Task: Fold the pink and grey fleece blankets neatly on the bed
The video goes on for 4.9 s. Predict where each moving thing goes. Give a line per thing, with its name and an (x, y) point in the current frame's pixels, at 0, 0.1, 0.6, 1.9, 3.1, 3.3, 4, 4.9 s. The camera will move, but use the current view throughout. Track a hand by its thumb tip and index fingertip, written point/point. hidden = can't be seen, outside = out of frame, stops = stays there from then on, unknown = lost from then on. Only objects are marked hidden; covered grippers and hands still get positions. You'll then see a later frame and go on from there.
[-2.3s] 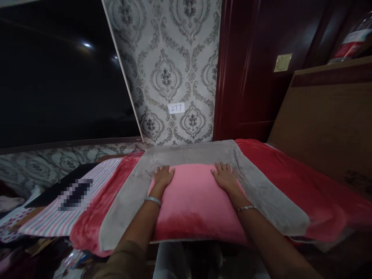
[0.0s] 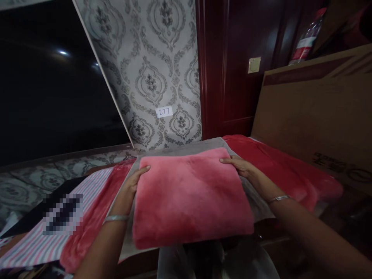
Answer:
pink fleece blanket: (191, 198) (187, 193) (189, 168) (192, 189) stops
left hand: (147, 169)/(146, 168) (145, 164)/(145, 164) (141, 181)/(139, 174) (173, 187)/(171, 177) (175, 190)/(172, 180) (175, 190)/(171, 180) (196, 178)/(192, 168) (171, 176)/(168, 168)
right hand: (221, 161)/(222, 162) (224, 156)/(224, 154) (236, 170)/(235, 159) (184, 189)/(182, 176) (202, 173)/(202, 164) (204, 175)/(204, 166) (204, 176)/(204, 168) (175, 180)/(171, 172)

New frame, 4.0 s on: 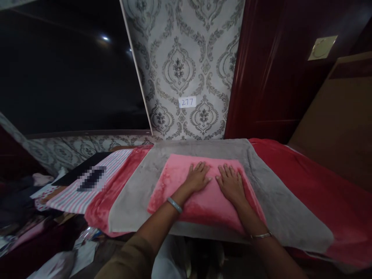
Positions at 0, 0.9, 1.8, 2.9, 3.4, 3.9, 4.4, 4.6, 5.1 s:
left hand: (209, 177)/(207, 165) (183, 169)/(181, 160) (187, 176)/(186, 166) (196, 197)/(196, 184) (175, 206)/(172, 191) (185, 178)/(184, 168) (187, 179)/(185, 169) (185, 180)/(184, 169) (190, 167)/(186, 159)
right hand: (218, 177)/(219, 168) (187, 174)/(183, 165) (220, 177)/(222, 167) (218, 204)/(216, 188) (214, 206)/(212, 192) (194, 181)/(190, 171) (220, 173)/(223, 165) stops

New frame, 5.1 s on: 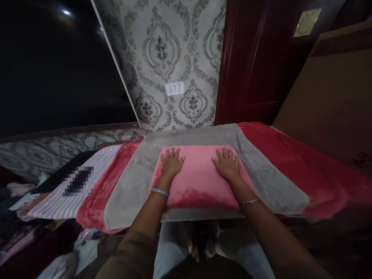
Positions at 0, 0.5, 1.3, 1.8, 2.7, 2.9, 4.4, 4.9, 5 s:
pink fleece blanket: (200, 175) (200, 175) (200, 175) (200, 175) (199, 176) (198, 177) (201, 177) (197, 181) (197, 182)
left hand: (183, 156)/(178, 149) (182, 157)/(178, 149) (189, 187)/(187, 173) (157, 187)/(157, 176) (155, 183)/(150, 174) (157, 186)/(155, 176) (153, 186)/(152, 179) (152, 185)/(150, 175) (152, 182)/(150, 173)
right hand: (214, 157)/(217, 150) (216, 158)/(218, 151) (220, 183)/(220, 171) (239, 184)/(239, 172) (243, 184)/(246, 170) (242, 182)/(243, 173) (247, 186)/(245, 179) (229, 197)/(234, 178) (208, 201)/(206, 180)

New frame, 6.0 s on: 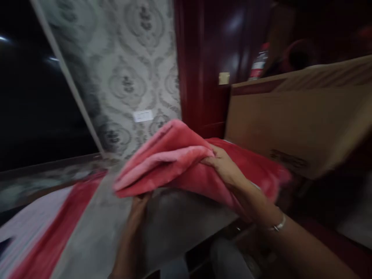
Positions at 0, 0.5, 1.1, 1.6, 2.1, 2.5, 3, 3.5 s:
pink fleece blanket: (177, 163) (257, 140) outside outside outside outside outside outside
left hand: (151, 186)/(144, 178) (219, 145)/(212, 138) outside outside/(371, 124) outside outside outside outside
right hand: (198, 160)/(191, 151) outside/(363, 124) unknown

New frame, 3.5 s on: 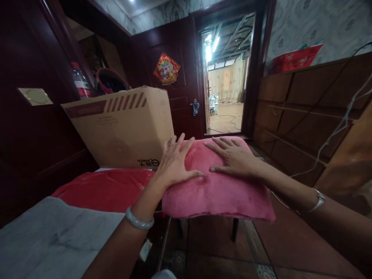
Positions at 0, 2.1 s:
left hand: (203, 177)/(194, 140) outside
right hand: (208, 170)/(204, 144) (108, 256)/(105, 247)

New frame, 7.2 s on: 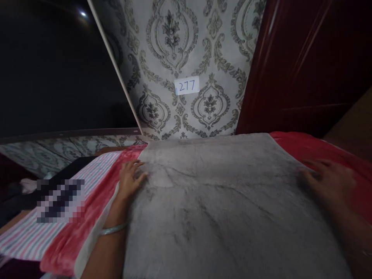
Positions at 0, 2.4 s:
left hand: (146, 172)/(145, 167) (132, 175)/(131, 173)

